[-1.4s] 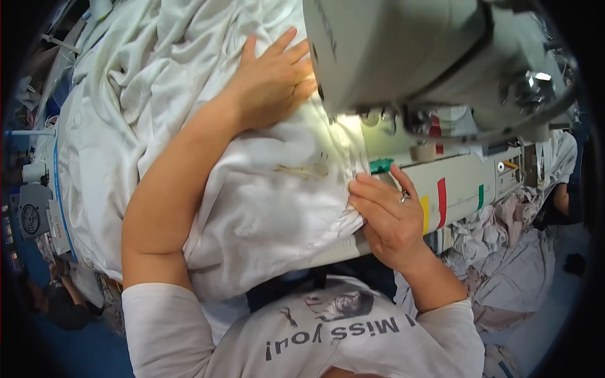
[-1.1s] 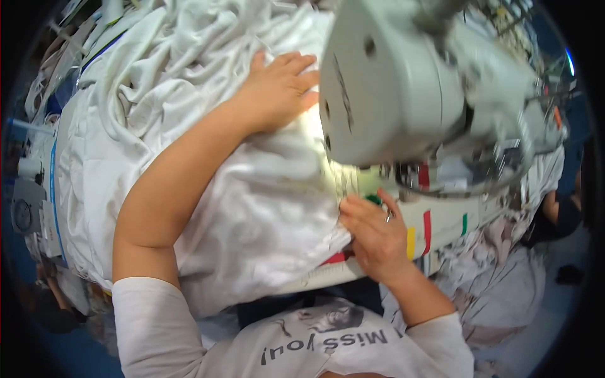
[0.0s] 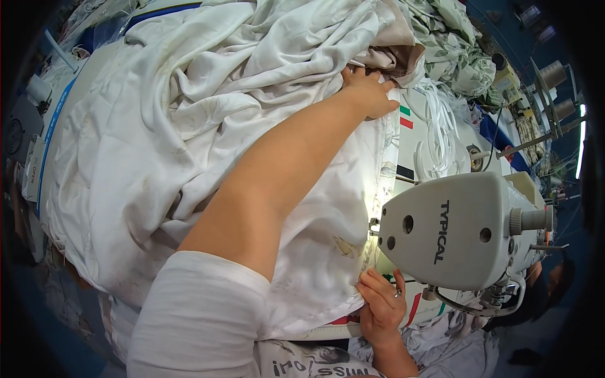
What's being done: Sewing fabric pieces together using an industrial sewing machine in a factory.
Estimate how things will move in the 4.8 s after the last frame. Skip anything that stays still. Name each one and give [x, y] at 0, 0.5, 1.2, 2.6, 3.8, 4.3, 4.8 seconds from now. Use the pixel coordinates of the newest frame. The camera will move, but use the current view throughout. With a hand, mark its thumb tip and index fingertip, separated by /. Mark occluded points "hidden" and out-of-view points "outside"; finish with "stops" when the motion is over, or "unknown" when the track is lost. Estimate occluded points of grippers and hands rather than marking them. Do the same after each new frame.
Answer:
large white patterned fabric: [222, 151] [223, 149] [230, 135] [221, 225] [236, 192] [236, 178] [241, 161]
left hand: [395, 106]/[390, 83] [397, 100]/[387, 79] [401, 76]/[385, 74] [358, 269]/[357, 238] [348, 251]/[358, 241] [334, 260]/[355, 251] [335, 262]/[357, 243]
right hand: [367, 296]/[358, 287] [368, 294]/[360, 286] [366, 298]/[357, 290] [425, 195]/[429, 191] [373, 252]/[367, 243] [378, 266]/[367, 248] [384, 258]/[372, 240]

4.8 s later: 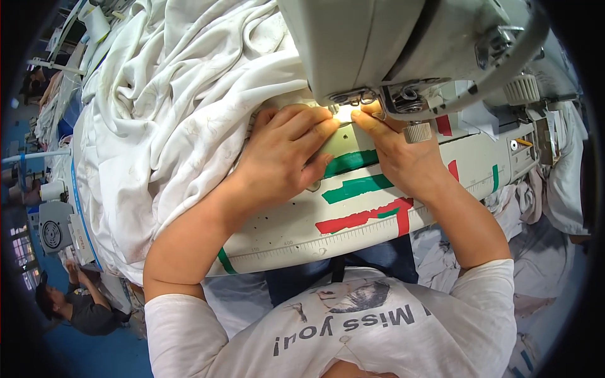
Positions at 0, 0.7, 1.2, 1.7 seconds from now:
left hand: [324, 158]/[334, 127] [316, 148]/[320, 115] [316, 145]/[320, 113] [318, 144]/[321, 110]
right hand: [386, 134]/[355, 117] [377, 124]/[356, 105] [377, 120]/[354, 101] [379, 119]/[361, 99]

